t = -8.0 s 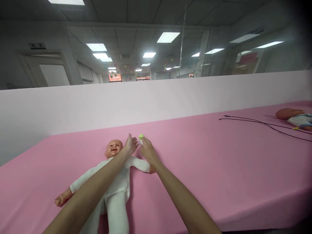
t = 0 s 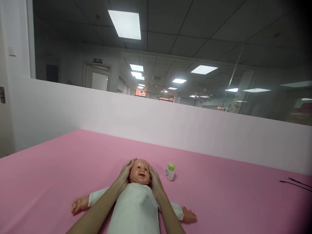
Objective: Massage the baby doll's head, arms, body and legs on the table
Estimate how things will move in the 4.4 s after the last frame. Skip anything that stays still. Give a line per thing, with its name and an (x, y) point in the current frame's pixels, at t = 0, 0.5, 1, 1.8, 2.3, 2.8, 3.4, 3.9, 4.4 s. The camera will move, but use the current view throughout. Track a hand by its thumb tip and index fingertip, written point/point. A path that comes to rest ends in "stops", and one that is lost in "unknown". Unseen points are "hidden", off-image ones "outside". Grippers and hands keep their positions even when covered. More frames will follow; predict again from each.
left hand: (135, 159)/(136, 159) (136, 160)/(136, 159) (134, 159)/(135, 159) (133, 160)/(136, 158) (140, 177)/(143, 170) (160, 160)/(166, 166) unknown

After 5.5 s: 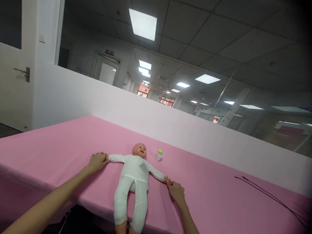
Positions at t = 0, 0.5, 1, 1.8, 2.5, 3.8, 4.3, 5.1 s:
left hand: (108, 160)/(106, 159) (123, 156)/(123, 155) (121, 152)/(121, 150) (122, 158)/(126, 155) (123, 163)/(130, 161) (117, 152)/(117, 154) (122, 162)/(129, 162) (122, 162)/(129, 162)
right hand: (168, 180)/(170, 184) (153, 170)/(153, 169) (162, 169)/(162, 167) (154, 169)/(156, 165) (149, 175)/(145, 167) (158, 167)/(156, 172) (148, 174)/(145, 167) (147, 174)/(145, 168)

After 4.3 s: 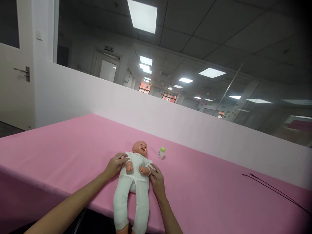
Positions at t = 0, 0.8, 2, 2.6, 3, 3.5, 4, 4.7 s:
left hand: (124, 161)/(130, 160) (123, 161)/(130, 161) (119, 153)/(119, 154) (124, 161)/(130, 160) (118, 151)/(115, 152) (124, 161)/(129, 158) (119, 153)/(113, 143) (111, 152)/(108, 151)
right hand: (151, 173)/(148, 166) (150, 173)/(148, 167) (158, 168)/(156, 169) (150, 172)/(149, 168) (159, 169)/(158, 170) (151, 172)/(150, 167) (154, 169)/(154, 168) (164, 169)/(166, 169)

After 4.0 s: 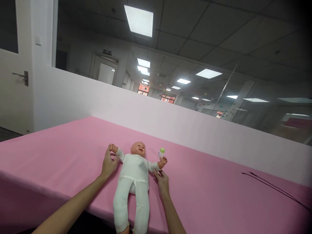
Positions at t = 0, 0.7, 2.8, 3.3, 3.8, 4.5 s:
left hand: (118, 155)/(112, 144) (110, 154)/(107, 153) (155, 170)/(166, 172) (147, 205)/(161, 192) (142, 188)/(139, 168) (135, 169)/(128, 160)
right hand: (154, 170)/(154, 168) (164, 169)/(165, 169) (163, 168)/(163, 158) unknown

